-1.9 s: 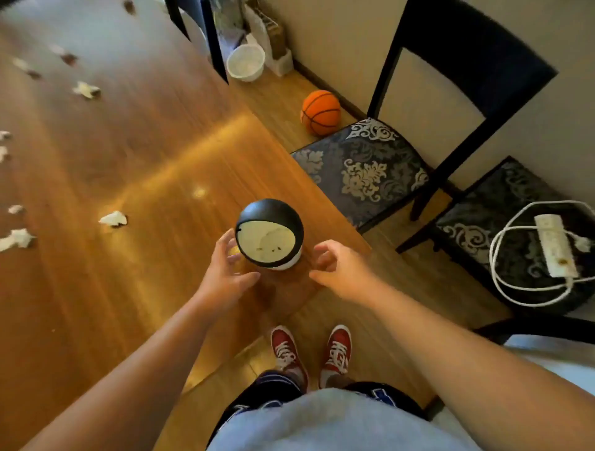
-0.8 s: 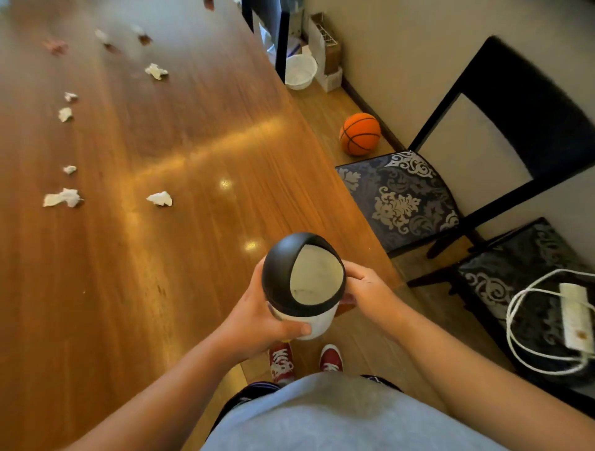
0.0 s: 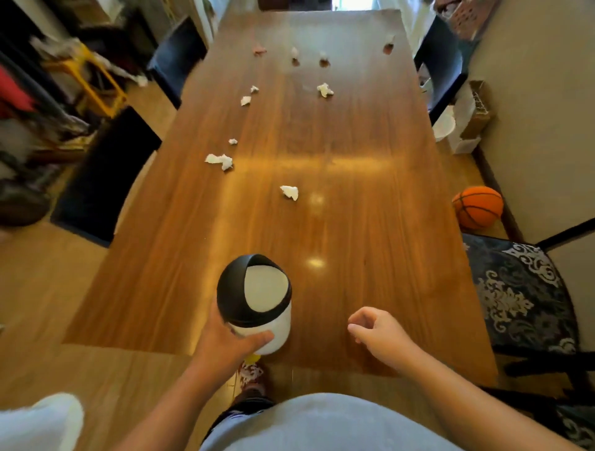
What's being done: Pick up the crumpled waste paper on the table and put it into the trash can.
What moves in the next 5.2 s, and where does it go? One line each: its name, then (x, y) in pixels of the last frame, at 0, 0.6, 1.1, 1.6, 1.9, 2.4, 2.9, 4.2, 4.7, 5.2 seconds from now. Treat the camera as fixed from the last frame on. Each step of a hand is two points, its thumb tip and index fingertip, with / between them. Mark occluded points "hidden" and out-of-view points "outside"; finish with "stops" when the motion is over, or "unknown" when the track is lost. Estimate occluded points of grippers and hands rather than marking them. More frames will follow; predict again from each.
small white trash can with black domed lid: (256, 302) (200, 213) (197, 207) (193, 240) (181, 249) (137, 240) (110, 176) (144, 173) (142, 186) (94, 239)
crumpled white tissue: (290, 192) (290, 192) (283, 200) (245, 203) (180, 157) hidden hidden hidden hidden hidden
long crumpled white tissue: (220, 161) (220, 161) (220, 161) (220, 161) (220, 161) (220, 161) (220, 161) (225, 149) (206, 201) (136, 215)
left hand: (272, 336)/(238, 285) (202, 232)/(192, 200) (199, 229)/(186, 195) (198, 268)/(178, 221) (186, 279)/(167, 231) (145, 267)/(123, 223) (116, 198)/(93, 162) (149, 195)/(131, 160) (142, 207)/(132, 174) (98, 266)/(81, 224)
right hand: (347, 324)/(346, 324) (284, 204)/(296, 199) (280, 198)/(283, 194) (239, 201)/(238, 194) (164, 155)/(172, 143) (177, 230)/(189, 217) (200, 171)/(222, 170) (226, 144)/(229, 146) (206, 196)/(209, 193) (139, 212)/(138, 208)

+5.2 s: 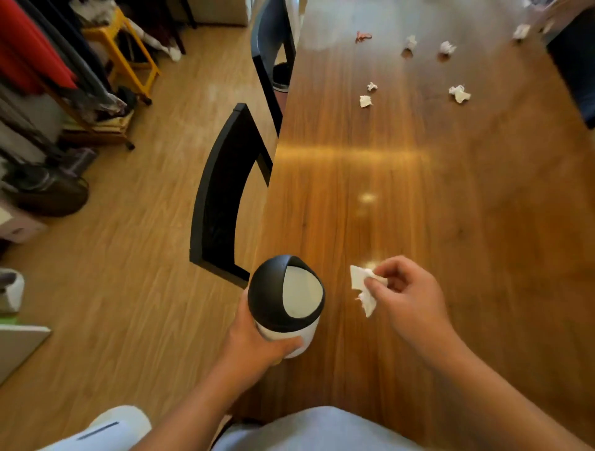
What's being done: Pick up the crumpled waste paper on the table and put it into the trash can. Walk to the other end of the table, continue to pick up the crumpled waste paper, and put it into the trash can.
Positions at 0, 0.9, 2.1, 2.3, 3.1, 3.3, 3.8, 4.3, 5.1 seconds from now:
small white trash can with black domed lid: (286, 303) (183, 354) outside outside (23, 108) (57, 64) (138, 15) outside outside
left hand: (304, 345)/(268, 282) (212, 400)/(156, 336) outside outside (29, 125)/(13, 102) (57, 79)/(52, 58) (135, 32)/(131, 5) (166, 0)/outside outside
right hand: (365, 281)/(368, 276) (298, 360)/(302, 360) (178, 298)/(182, 300) (172, 268)/(179, 273) (148, 138)/(156, 144) (169, 140)/(172, 143) (211, 124)/(210, 127) (234, 61)/(234, 64) (258, 10)/(261, 11)

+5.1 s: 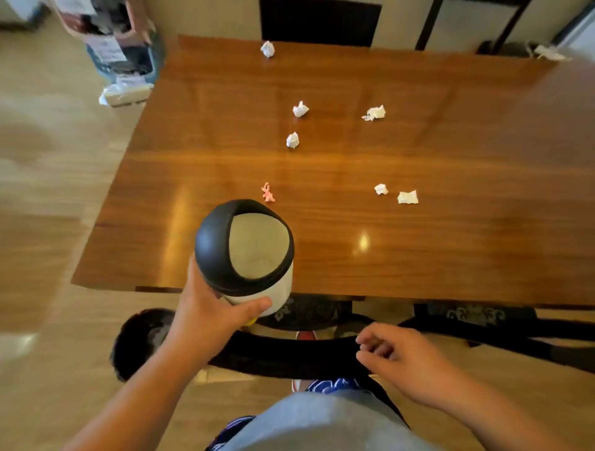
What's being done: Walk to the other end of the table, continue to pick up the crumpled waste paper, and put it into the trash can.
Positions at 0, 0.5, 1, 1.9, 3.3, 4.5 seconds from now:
small white trash can with black domed lid: (246, 257) (320, 202) (311, 207) (301, 203) (279, 215) (204, 188)
flat white paper scrap: (408, 197) (414, 181) (400, 194) hidden hidden hidden
small white paper wad: (381, 189) (381, 189) (381, 189) (381, 189) (375, 122) hidden
left hand: (273, 308)/(222, 239) (336, 238)/(298, 186) (326, 238)/(293, 193) (310, 239)/(283, 184) (291, 246)/(261, 201) (219, 217)/(186, 177)
right hand: (356, 356)/(354, 350) (405, 199)/(413, 196) (402, 212)/(397, 213) (342, 165)/(345, 155) (366, 126)/(370, 108) (267, 198)/(260, 176)

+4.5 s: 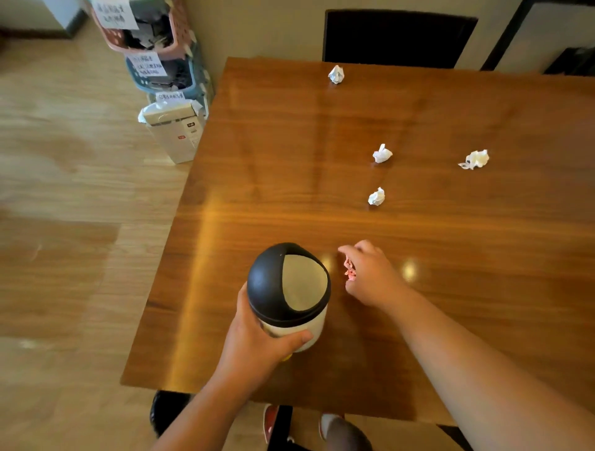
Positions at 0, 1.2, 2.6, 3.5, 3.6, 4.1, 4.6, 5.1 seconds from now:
small white trash can with black domed lid: (289, 294) (344, 397) (448, 236) outside outside (323, 427) (337, 291) (329, 324)
crumpled off-white tissue with a tail: (476, 160) (476, 160) (467, 177) hidden outside hidden hidden hidden
crumpled white paper ball: (377, 197) (377, 197) (377, 197) (377, 197) (377, 197) (377, 197) (377, 197) (373, 254)
left hand: (311, 341)/(265, 277) outside/(322, 351) (481, 278)/(418, 221) outside outside outside/(277, 388) (372, 335)/(304, 272) (370, 372)/(296, 305)
right hand: (351, 281)/(339, 248) outside/(373, 353) (470, 177)/(467, 180) unknown

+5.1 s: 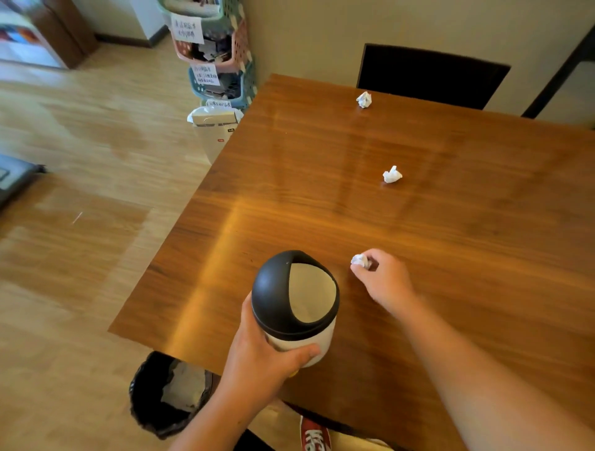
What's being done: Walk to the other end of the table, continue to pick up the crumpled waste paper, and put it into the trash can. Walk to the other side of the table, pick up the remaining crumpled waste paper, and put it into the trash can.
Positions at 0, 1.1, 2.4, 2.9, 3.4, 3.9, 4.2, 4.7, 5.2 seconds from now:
small white trash can with black domed lid: (296, 305) outside outside outside outside outside outside outside (83, 45)
left hand: (322, 355)/(270, 284) outside outside outside outside outside outside outside (66, 58)/(88, 37)

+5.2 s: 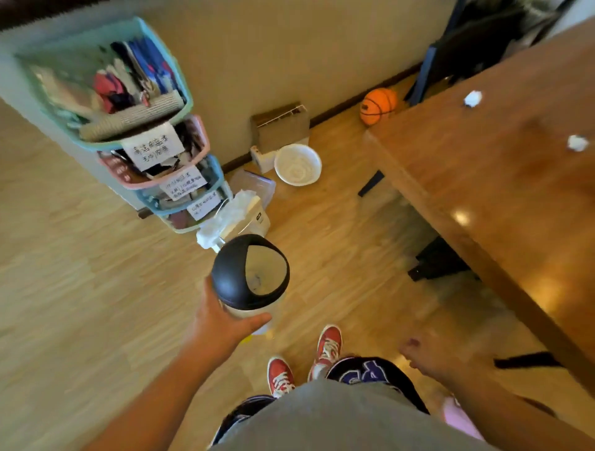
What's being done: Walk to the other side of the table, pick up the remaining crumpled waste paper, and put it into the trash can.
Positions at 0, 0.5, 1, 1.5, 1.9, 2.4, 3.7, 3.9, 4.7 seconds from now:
small white trash can with black domed lid: (251, 281) (342, 171) (352, 125) (450, 71) (493, 74) (515, 69) (451, 65) (453, 59) (444, 64)
crumpled white paper ball: (577, 143) (577, 143) (577, 143) (577, 143) (577, 143) (561, 146) hidden hidden hidden
crumpled white paper ball: (473, 99) (473, 99) (473, 99) (473, 99) (473, 99) (473, 99) (473, 99) (473, 99) (479, 87)
left hand: (269, 320)/(231, 266) (351, 200)/(332, 162) (359, 149)/(346, 113) (440, 93)/(448, 54) (482, 97)/(495, 63) (515, 84)/(513, 59) (445, 89)/(447, 50) (452, 77)/(443, 46) (438, 87)/(440, 48)
right hand: (401, 351)/(407, 359) (428, 305)/(435, 315) (415, 177)/(413, 179) (498, 128)/(499, 133) (561, 138)/(579, 139) (565, 145)/(560, 149) (485, 97)/(491, 99) (475, 98)/(492, 94) (474, 87)/(481, 85)

